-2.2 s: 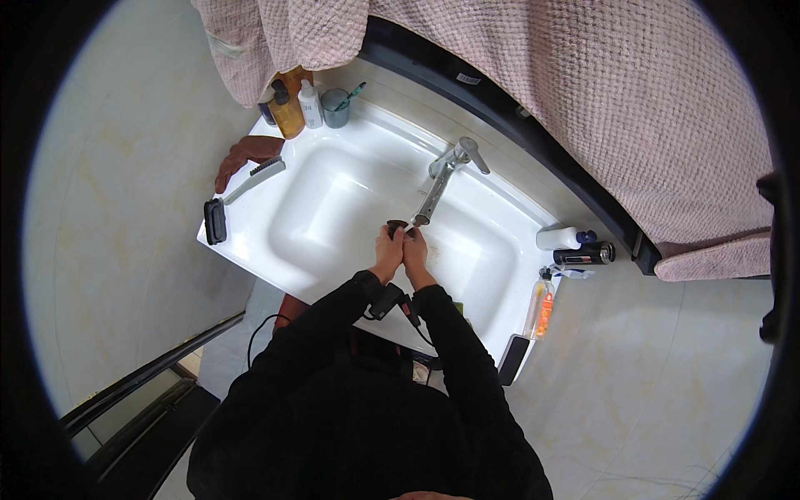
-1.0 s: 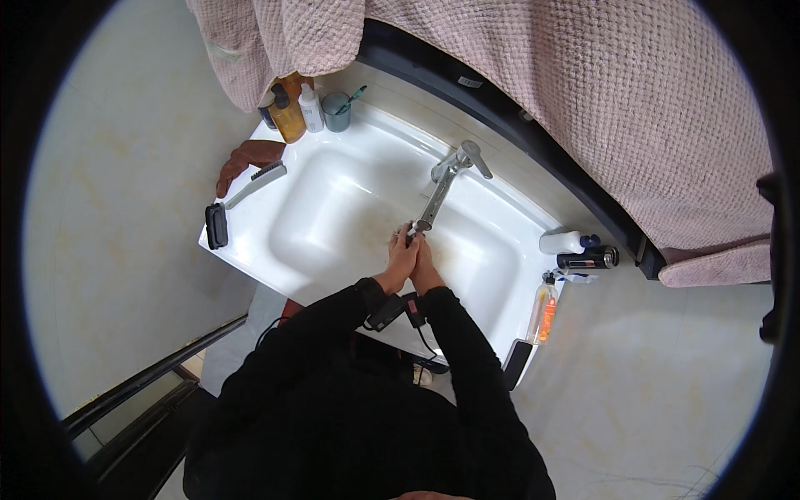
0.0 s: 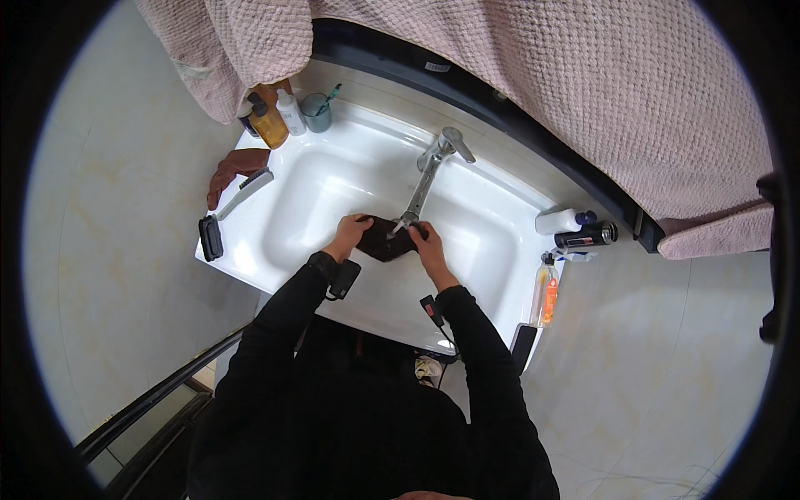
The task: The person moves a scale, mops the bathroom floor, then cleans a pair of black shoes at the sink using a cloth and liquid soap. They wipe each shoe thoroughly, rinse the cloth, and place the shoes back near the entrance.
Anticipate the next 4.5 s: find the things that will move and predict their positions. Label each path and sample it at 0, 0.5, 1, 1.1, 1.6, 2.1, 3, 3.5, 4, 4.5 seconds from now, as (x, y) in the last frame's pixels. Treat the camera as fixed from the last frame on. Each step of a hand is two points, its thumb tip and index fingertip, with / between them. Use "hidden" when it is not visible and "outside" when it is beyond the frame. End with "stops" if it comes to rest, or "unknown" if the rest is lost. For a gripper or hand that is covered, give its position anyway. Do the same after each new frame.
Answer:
dark brown cloth: (386, 240) (390, 235) (387, 240) (387, 239) (393, 230) (390, 239) (393, 238) (405, 227) (404, 230) (394, 227)
left hand: (371, 218)/(374, 219) (369, 204)/(376, 206) (385, 226)/(378, 209) (385, 228)/(376, 215) (401, 229)/(393, 229) (392, 234)/(386, 231) (381, 213)/(380, 208) (377, 212)/(381, 213) (369, 220)/(375, 213) (392, 220)/(388, 226)
right hand: (410, 229)/(412, 225) (415, 225)/(419, 222) (404, 224)/(387, 220) (402, 223)/(388, 217) (407, 217)/(394, 217) (397, 220)/(393, 223) (391, 217)/(379, 213) (395, 217)/(384, 215) (416, 212)/(406, 216) (401, 215)/(394, 221)

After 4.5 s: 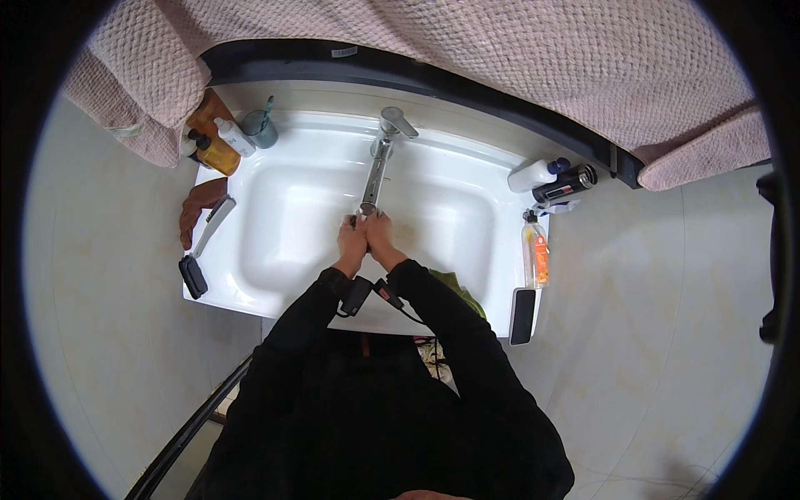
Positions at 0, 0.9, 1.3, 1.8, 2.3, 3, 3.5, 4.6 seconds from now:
dark brown cloth: (355, 222) (377, 262) stops
clear soap bottle with orange label: (535, 255) (534, 248) (510, 236) (423, 271) (405, 269) (378, 260) (370, 266) (374, 254)
black bottle cap: (530, 216) (528, 216) (500, 202) (400, 224) (383, 225) (356, 229) (348, 232) (316, 217)
left hand: (360, 215)/(358, 221) (341, 233)/(341, 227) (330, 220)/(330, 208) (402, 235)/(408, 218) (382, 237)/(387, 208) (364, 243)/(361, 215) (359, 234)/(345, 231) (332, 211)/(318, 219)
right hand: (369, 207)/(365, 215) (522, 251)/(548, 243) (498, 253)/(519, 236) (424, 284)/(414, 247) (405, 284)/(404, 242) (384, 289)/(385, 250) (372, 288)/(377, 252) (372, 278)/(385, 246)

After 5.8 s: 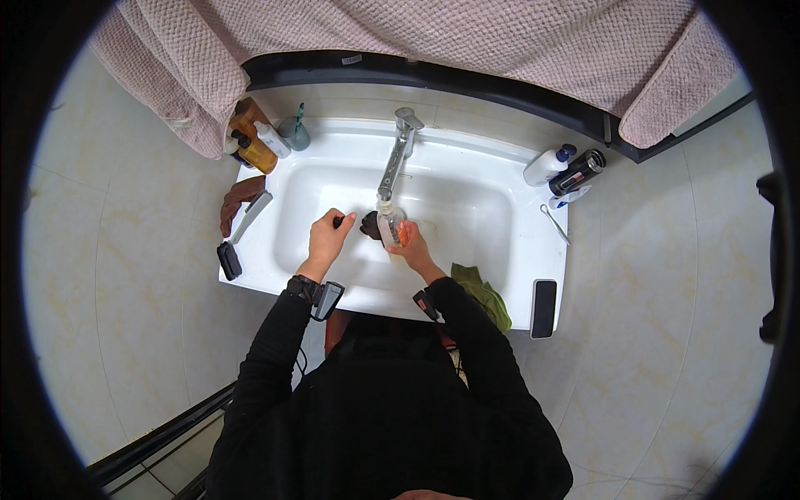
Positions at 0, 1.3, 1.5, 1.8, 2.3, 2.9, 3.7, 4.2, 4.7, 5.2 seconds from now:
clear soap bottle with orange label: (391, 229) (393, 238) (395, 237) (393, 232) (395, 231) (394, 231) (392, 231) (392, 232) (392, 233) (396, 247)
black bottle cap: (338, 221) (376, 220) (380, 218) (377, 217) (360, 227) (339, 249) (332, 225) (326, 209) (345, 214) (367, 219)
left hand: (352, 216)/(343, 224) (382, 221)/(382, 213) (385, 219)/(383, 212) (385, 218)/(378, 205) (364, 214)/(369, 218) (348, 238)/(347, 242) (337, 240)/(336, 239) (338, 209)/(336, 203) (399, 155)/(420, 128) (377, 220)/(372, 219)
right hand: (386, 249)/(401, 223) (386, 253)/(402, 228) (389, 252)/(404, 227) (384, 246)/(401, 222) (389, 250)/(406, 225) (387, 249)/(403, 223) (386, 247)/(402, 220) (385, 248)/(402, 220) (383, 247)/(399, 219) (396, 269)/(409, 238)

